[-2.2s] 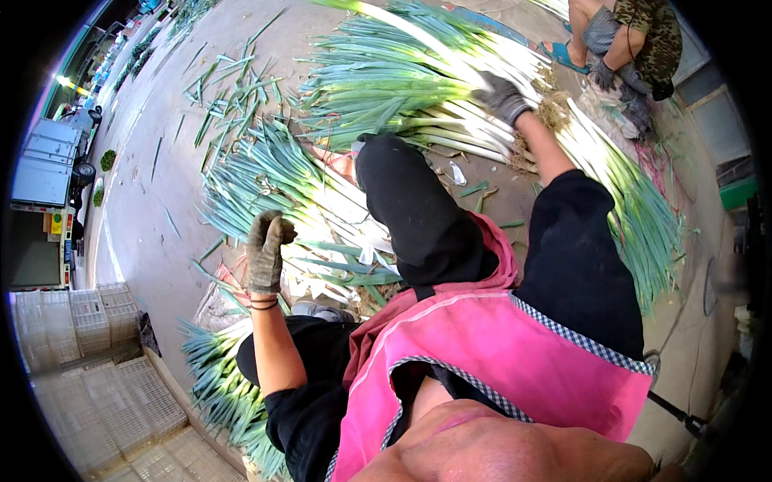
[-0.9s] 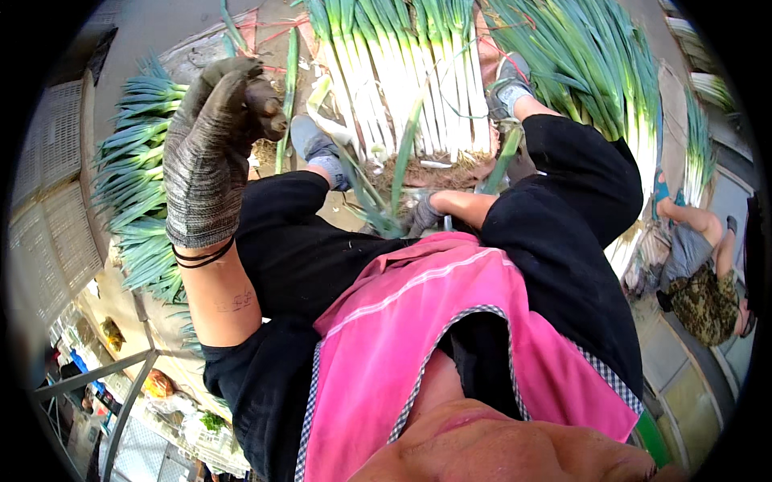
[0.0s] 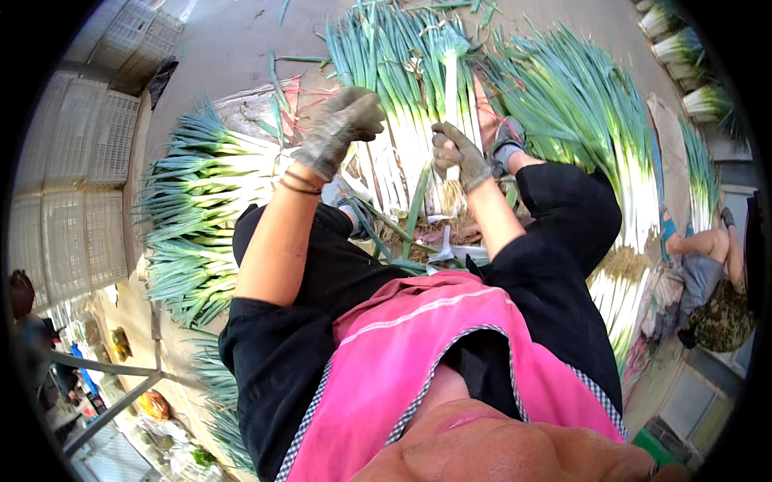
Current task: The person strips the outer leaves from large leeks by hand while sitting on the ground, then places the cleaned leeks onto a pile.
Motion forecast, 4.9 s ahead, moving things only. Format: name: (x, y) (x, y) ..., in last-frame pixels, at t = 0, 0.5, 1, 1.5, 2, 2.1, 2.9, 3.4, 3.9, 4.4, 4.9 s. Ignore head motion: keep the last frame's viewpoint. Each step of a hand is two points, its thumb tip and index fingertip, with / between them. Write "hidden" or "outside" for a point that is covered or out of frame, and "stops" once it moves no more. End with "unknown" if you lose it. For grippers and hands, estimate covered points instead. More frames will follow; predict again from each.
large leek: (451, 94) (392, 110) (363, 109) (325, 125) (346, 244) (343, 244) (205, 341) (272, 376) hidden hidden hidden
left hand: (374, 97)/(379, 99) (398, 71)/(400, 86) (372, 71)/(373, 83) (330, 130)/(333, 143) (357, 266)/(354, 274) (352, 273)/(355, 275) (212, 341)/(222, 335) (298, 360)/(302, 363) (192, 257)/(189, 247) (327, 119)/(328, 109) (368, 124)/(366, 118)
right hand: (449, 130)/(436, 132) (409, 150)/(402, 168) (399, 215)/(418, 185) (438, 159)/(442, 133) (443, 97)/(434, 85) (444, 100)/(435, 90) (473, 114)/(482, 112) (458, 178)/(462, 173) (443, 197)/(447, 185) (465, 190)/(467, 188) (423, 139)/(425, 143)

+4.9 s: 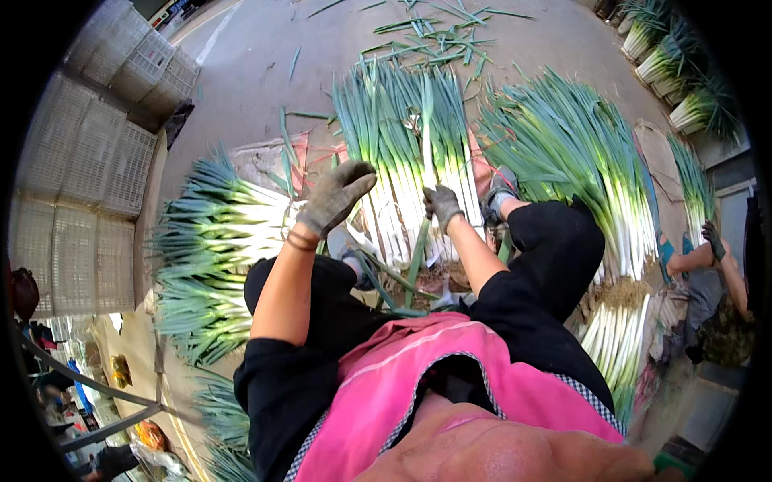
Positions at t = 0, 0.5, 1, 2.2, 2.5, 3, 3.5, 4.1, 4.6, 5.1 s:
large leek: (427, 147) (390, 175) (348, 170) (650, 171) (635, 214) hidden hidden hidden hidden hidden
large leek: hidden hidden hidden hidden hidden hidden (455, 176) (382, 160) (362, 179) (239, 197)
left hand: (372, 179)/(371, 174) (384, 124)/(388, 140) (337, 109)/(339, 125) (464, 205)/(462, 197) (426, 218)/(427, 203) (385, 210)/(380, 190) (377, 221)/(372, 201) (385, 120)/(393, 127) (344, 126)/(350, 139) (188, 205)/(198, 201)
right hand: (424, 192)/(426, 196) (401, 225)/(397, 231) (438, 274)/(437, 263) (648, 245)/(647, 238) (648, 264)/(646, 265) (489, 196)/(491, 191) (456, 203)/(457, 204) (423, 259)/(419, 253) (422, 279)/(414, 265) (330, 241)/(325, 224)

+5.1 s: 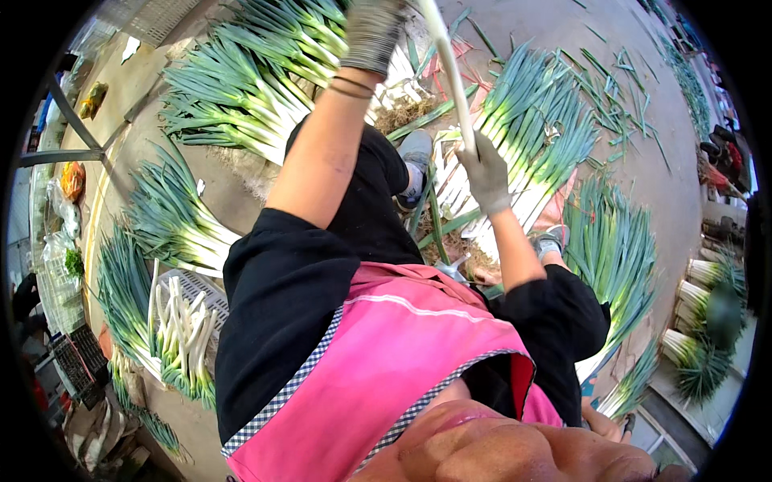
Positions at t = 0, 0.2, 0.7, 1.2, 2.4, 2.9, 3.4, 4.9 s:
large leek: (439, 36) (363, 27) hidden hidden hidden hidden hidden hidden
large leek: hidden hidden hidden (529, 205) (542, 139) (545, 183) (541, 151) hidden
left hand: outside outside/(311, 1) (456, 10)/(472, 24) (551, 81)/(549, 89) (580, 110)/(571, 109) (581, 181)/(574, 176) (570, 132)/(561, 136) (605, 170)/(599, 170)
right hand: (455, 150)/(462, 132) (419, 105)/(419, 101) (510, 247)/(513, 248) (500, 227)/(514, 234) (545, 239)/(543, 227) (587, 159)/(581, 158) (542, 185)/(552, 178) (621, 269)/(614, 261)

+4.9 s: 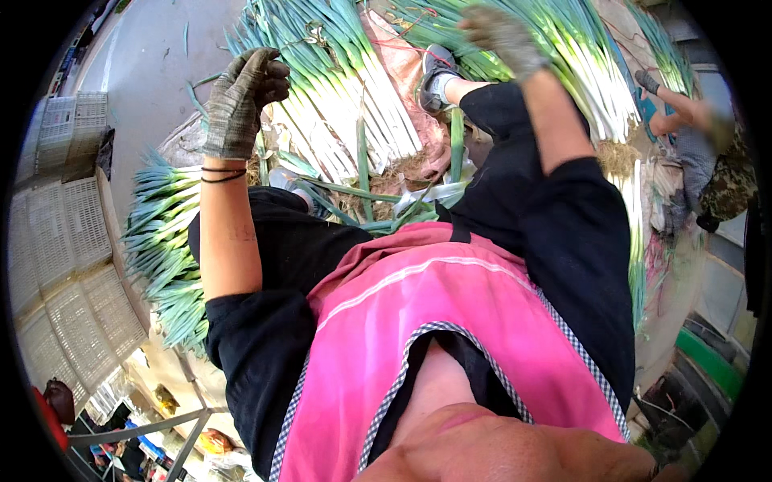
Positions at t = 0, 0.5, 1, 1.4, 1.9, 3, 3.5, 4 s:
large leek: hidden (376, 81) (337, 44) (287, 78) (257, 105) (248, 109) (252, 108) (230, 129)
left hand: (259, 57)/(275, 51) (232, 99)/(247, 96) (269, 77)/(279, 77) (269, 29)/(277, 41) (190, 49)/(202, 63) (194, 82)/(218, 63) (208, 73)/(217, 67) (159, 114)/(170, 105)
right hand: (473, 13)/(465, 17) (403, 141)/(413, 142) (354, 86)/(354, 93) (363, 180)/(362, 161) (351, 196)/(352, 182) (299, 114)/(290, 140) (314, 119)/(316, 114) (443, 174)/(446, 163)

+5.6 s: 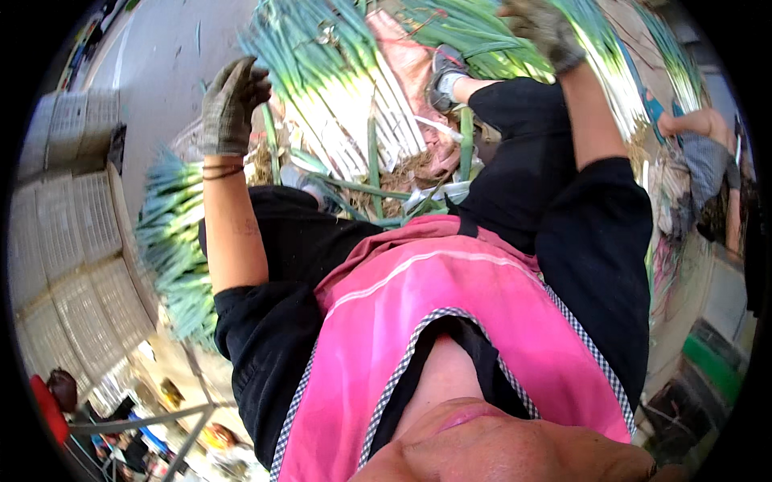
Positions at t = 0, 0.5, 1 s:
large leek: hidden (384, 88) (310, 54)
left hand: (240, 67)/(252, 59) (225, 115)/(237, 108) (306, 73)/(319, 79)
right hand: (516, 7)/(507, 8) (409, 144)/(415, 143) (367, 90)/(348, 109)

